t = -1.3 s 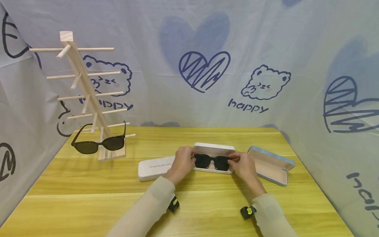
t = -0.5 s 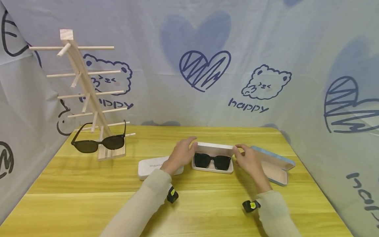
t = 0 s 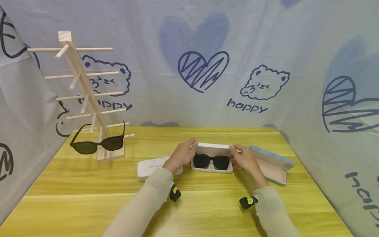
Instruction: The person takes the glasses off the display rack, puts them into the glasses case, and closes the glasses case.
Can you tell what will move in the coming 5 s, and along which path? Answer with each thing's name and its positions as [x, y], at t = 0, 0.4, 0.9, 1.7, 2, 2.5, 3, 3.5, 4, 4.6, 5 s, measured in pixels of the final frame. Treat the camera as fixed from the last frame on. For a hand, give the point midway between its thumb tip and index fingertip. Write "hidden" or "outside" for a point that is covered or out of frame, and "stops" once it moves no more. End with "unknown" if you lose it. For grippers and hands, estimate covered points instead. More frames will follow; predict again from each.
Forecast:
left hand: [196, 140] [197, 142] [197, 144] [198, 149] [197, 155] [195, 157] [195, 157] [190, 150] [168, 140] [127, 137] [89, 136]
right hand: [227, 145] [226, 146] [226, 149] [226, 155] [226, 160] [227, 161] [227, 161] [223, 149] [197, 140] [164, 135] [143, 136]

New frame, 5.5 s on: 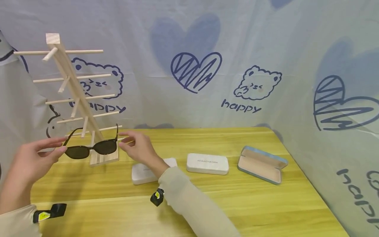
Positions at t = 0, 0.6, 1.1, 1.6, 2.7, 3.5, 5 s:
black rounded sunglasses: [91, 149] [92, 150] [95, 151] [109, 152] [148, 155] [167, 153] [174, 153]
left hand: [71, 140] [72, 145] [74, 147] [87, 149] [128, 151] [149, 148] [154, 144]
right hand: [121, 138] [119, 138] [123, 137] [134, 136] [168, 143] [184, 141] [191, 142]

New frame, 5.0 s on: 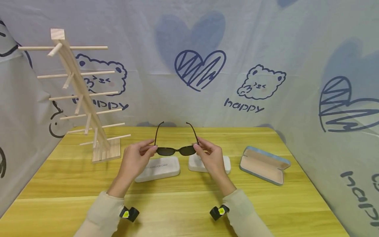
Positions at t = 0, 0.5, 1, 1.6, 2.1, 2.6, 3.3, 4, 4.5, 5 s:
black rounded sunglasses: [176, 151] [177, 151] [176, 150] [175, 152] [176, 152] [176, 152] [177, 153] [193, 153] [216, 152] [235, 155]
left hand: [156, 142] [157, 142] [157, 141] [157, 142] [159, 144] [160, 145] [160, 146] [177, 145] [198, 144] [215, 146]
right hand: [194, 140] [193, 140] [191, 143] [189, 145] [190, 146] [190, 144] [191, 144] [207, 144] [229, 142] [249, 149]

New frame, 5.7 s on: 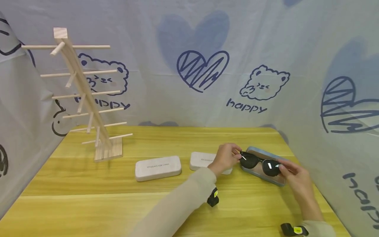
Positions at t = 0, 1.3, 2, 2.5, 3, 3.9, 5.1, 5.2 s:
black rounded sunglasses: [260, 163] [264, 168] [264, 168] stops
left hand: [238, 152] [242, 159] [242, 161] [244, 149] [248, 146] [247, 150] [245, 159] [245, 159]
right hand: [273, 161] [278, 169] [278, 170] [285, 164] [284, 159] [281, 165] [279, 171] [279, 171]

